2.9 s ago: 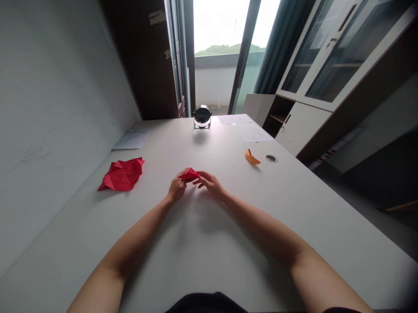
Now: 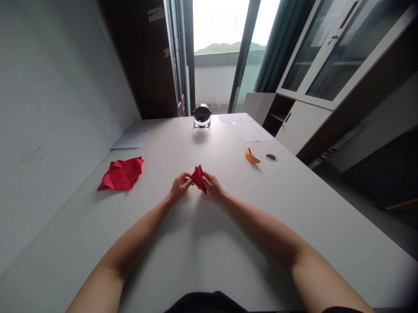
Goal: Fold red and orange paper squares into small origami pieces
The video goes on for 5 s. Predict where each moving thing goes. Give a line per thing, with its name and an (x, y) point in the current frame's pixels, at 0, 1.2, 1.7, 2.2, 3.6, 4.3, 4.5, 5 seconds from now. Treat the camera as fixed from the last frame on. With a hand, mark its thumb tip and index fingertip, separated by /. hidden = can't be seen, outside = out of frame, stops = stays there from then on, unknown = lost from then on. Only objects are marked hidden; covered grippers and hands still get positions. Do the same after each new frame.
small folded red origami paper: (199, 178) (194, 178) (200, 179) (200, 182) (194, 175) (195, 180) (195, 183) (198, 187)
left hand: (194, 179)/(194, 179) (188, 174)/(190, 176) (194, 178)/(194, 176) (198, 183)/(195, 180) (192, 178)/(192, 173) (191, 177)/(192, 171) (193, 178)/(194, 176) (194, 180)/(194, 180)

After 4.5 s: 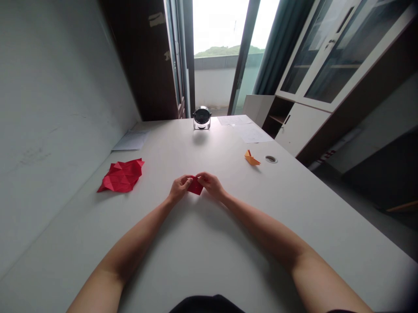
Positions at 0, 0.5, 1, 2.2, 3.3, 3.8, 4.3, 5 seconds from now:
left hand: (193, 180)/(194, 178) (194, 182)/(194, 182) (187, 176)/(186, 175) (192, 180)/(192, 179) (195, 181)/(197, 179) (194, 181)/(196, 182) (192, 178)/(193, 183) (189, 176)/(189, 182)
right hand: (198, 180)/(197, 179) (198, 181)/(197, 181) (196, 184)/(196, 183) (199, 178)/(198, 176) (198, 181)/(203, 181) (197, 182)/(200, 185) (196, 183)/(200, 187) (195, 185)/(200, 189)

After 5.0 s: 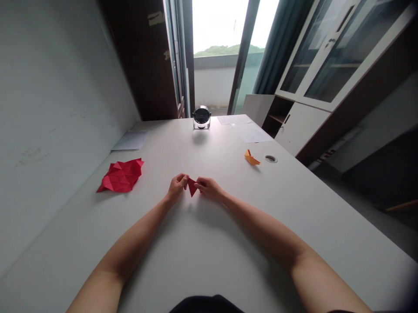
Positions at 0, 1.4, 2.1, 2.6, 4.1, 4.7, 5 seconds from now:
small folded red origami paper: (192, 186) (195, 180) (198, 175) (200, 175) (195, 181) stops
left hand: (188, 176)/(189, 181) (191, 177)/(191, 181) (193, 178)/(193, 183) (196, 181)/(195, 186) (193, 180)/(193, 175) (193, 178)/(193, 180) (191, 178)/(190, 180)
right hand: (195, 185)/(200, 189) (196, 185)/(194, 176) (201, 180)/(198, 174) (201, 179)/(200, 173) (200, 181)/(199, 182) (198, 182)/(197, 177) (197, 185)/(196, 185)

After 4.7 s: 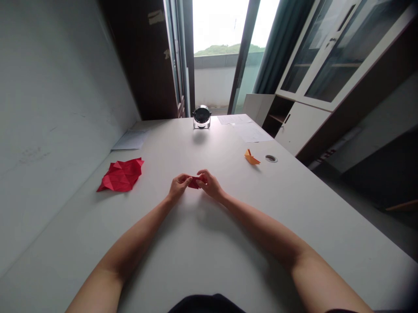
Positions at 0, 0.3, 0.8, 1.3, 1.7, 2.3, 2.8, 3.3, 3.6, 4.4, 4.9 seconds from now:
left hand: (193, 178)/(193, 180) (191, 177)/(191, 180) (189, 176)/(189, 178) (193, 181)/(194, 182) (194, 181)/(194, 182) (190, 178)/(189, 178) (189, 178)/(189, 179) (188, 178)/(189, 179) (186, 178)/(187, 178) (185, 181)/(188, 181) (182, 179)/(186, 179)
right hand: (198, 182)/(197, 176) (197, 184)/(196, 184) (197, 182)/(197, 182) (197, 182)/(196, 184) (197, 181)/(197, 184) (200, 176)/(200, 179) (199, 182)/(198, 182) (198, 184)/(196, 184) (196, 187)/(196, 189) stops

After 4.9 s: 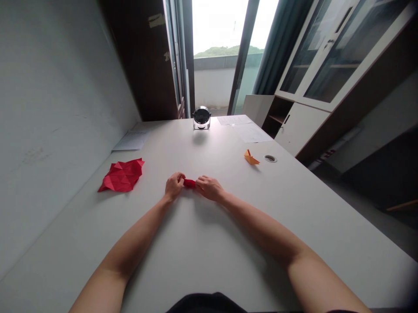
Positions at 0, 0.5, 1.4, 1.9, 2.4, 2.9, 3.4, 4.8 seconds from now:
left hand: (182, 180)/(186, 179) (183, 180)/(189, 178) (191, 184)/(192, 184) (191, 183)/(191, 185) (193, 183)/(191, 187) (190, 183)/(190, 187) (191, 184)/(190, 187) (190, 181)/(191, 183)
right hand: (197, 187)/(197, 188) (197, 185)/(198, 186) (198, 182)/(195, 180) (197, 183)/(199, 185) (198, 184)/(200, 186) (198, 184)/(200, 186) (198, 184)/(200, 186) (201, 178)/(203, 183)

